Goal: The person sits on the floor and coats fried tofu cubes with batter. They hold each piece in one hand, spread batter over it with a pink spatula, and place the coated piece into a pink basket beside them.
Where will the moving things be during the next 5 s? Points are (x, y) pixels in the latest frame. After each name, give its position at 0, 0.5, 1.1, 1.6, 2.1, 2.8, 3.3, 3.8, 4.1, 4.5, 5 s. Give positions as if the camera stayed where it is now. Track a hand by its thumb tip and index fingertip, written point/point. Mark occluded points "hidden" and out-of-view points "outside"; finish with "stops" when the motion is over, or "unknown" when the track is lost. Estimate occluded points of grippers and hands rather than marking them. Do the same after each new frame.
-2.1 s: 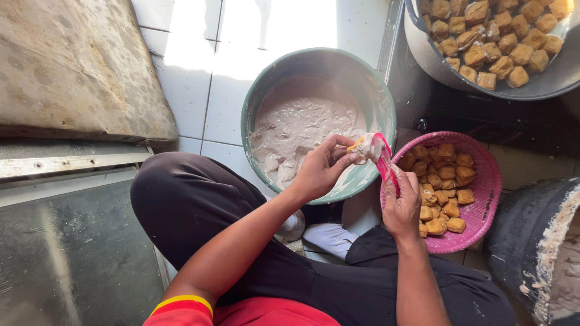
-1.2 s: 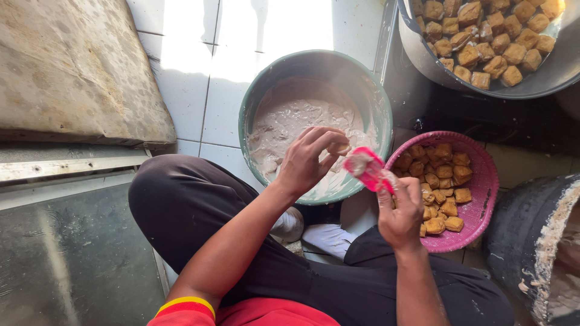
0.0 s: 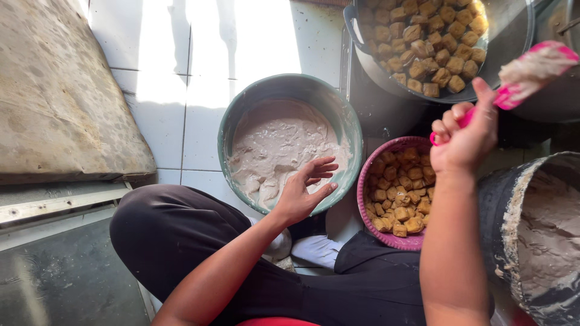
pink spatula: (507, 92) (438, 170) (419, 150) (313, 171) (298, 209) (366, 163) (364, 159) (339, 167) (346, 166) (341, 177) (335, 180)
fried tofu cube: hidden hidden (386, 160) (295, 140) (292, 136) (343, 192) (343, 186) (322, 153) (327, 156) (319, 162) (301, 155)
left hand: (334, 187)/(332, 158) (330, 177)/(331, 160) (342, 179)/(341, 166) (287, 143)/(292, 140) (280, 138)/(288, 134) (335, 187)/(340, 186) (333, 182)/(336, 183) (315, 164)/(313, 154) (322, 172)/(323, 144) (329, 173)/(323, 154) (300, 160)/(300, 144)
right hand: (486, 98)/(475, 85) (407, 164)/(419, 174) (376, 158)/(394, 163) (319, 179)/(320, 179) (310, 211)/(305, 207) (344, 194)/(345, 185) (344, 187)/(345, 180) (347, 186)/(335, 183) (354, 181)/(353, 175) (352, 189)/(355, 181) (351, 193)/(351, 183)

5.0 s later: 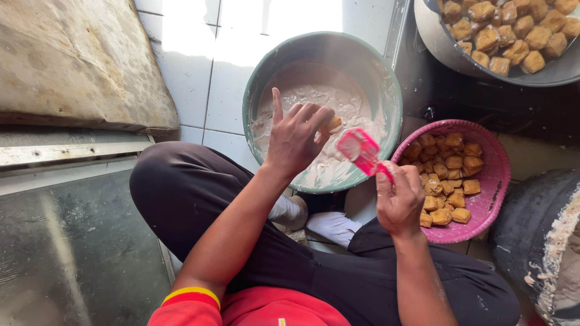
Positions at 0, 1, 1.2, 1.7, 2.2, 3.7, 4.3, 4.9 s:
pink spatula: (365, 157) (416, 144) (487, 92) (555, 146) (456, 155) (419, 145) (371, 154) (385, 142)
fried tofu cube: (331, 124) (369, 159) (428, 103) hidden hidden hidden hidden hidden
fried tofu cube: hidden hidden hidden hidden hidden (364, 172) (356, 157) (353, 134)
left hand: (329, 130)/(332, 112) (369, 170)/(369, 152) (366, 158)/(363, 138) (356, 151)/(362, 150) (351, 147)/(357, 145) (364, 161)/(367, 163) (355, 148)/(356, 121) (344, 137)/(349, 116)
right hand: (381, 173)/(383, 163) (374, 168)/(379, 159) (435, 107)/(436, 103) (518, 135)/(509, 136) (416, 151)/(432, 159) (378, 166)/(380, 162) (370, 165)/(370, 156) (381, 163)/(383, 152)

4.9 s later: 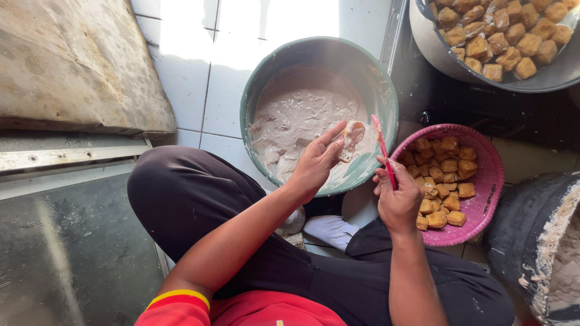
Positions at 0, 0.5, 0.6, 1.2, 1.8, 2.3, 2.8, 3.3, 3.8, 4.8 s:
pink spatula: (382, 148) (383, 145) (385, 145) (395, 144) (375, 148) (481, 96) (536, 142) (430, 159) (412, 145) (318, 188)
fried tofu cube: (351, 139) (353, 141) (357, 141) (333, 130) (352, 150) (442, 111) hidden hidden hidden hidden
fried tofu cube: hidden hidden hidden hidden hidden hidden hidden hidden (372, 165) (305, 111)
left hand: (343, 143)/(347, 122) (346, 149)/(356, 120) (350, 164)/(359, 123) (336, 137)/(335, 114) (357, 163)/(348, 112) (370, 180)/(366, 131) (359, 169)/(363, 138) (361, 166)/(364, 144) (360, 160)/(362, 149) (293, 116)/(309, 97)
right hand: (379, 169)/(380, 158) (392, 164)/(388, 162) (395, 165)/(392, 160) (401, 164)/(401, 158) (379, 172)/(369, 170) (439, 114)/(438, 117) (504, 140)/(499, 142) (408, 168)/(419, 162) (373, 172)/(372, 166) (329, 191)/(324, 190)

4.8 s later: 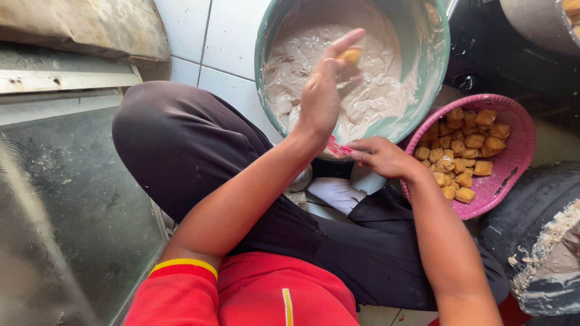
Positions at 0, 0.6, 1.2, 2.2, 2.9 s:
pink spatula: (337, 149) (438, 118) (405, 117) (414, 141) (457, 134)
fried tofu cube: (350, 56) (392, 140) (393, 97) (389, 90) (408, 155)
left hand: (334, 60)/(358, 36) (393, 142)/(389, 138) (393, 113)/(391, 92) (384, 101)/(404, 72) (414, 169)/(424, 147)
right hand: (349, 155)/(343, 152) (404, 141)/(408, 137) (417, 142)/(400, 138) (433, 158)/(436, 151) (398, 164)/(401, 149)

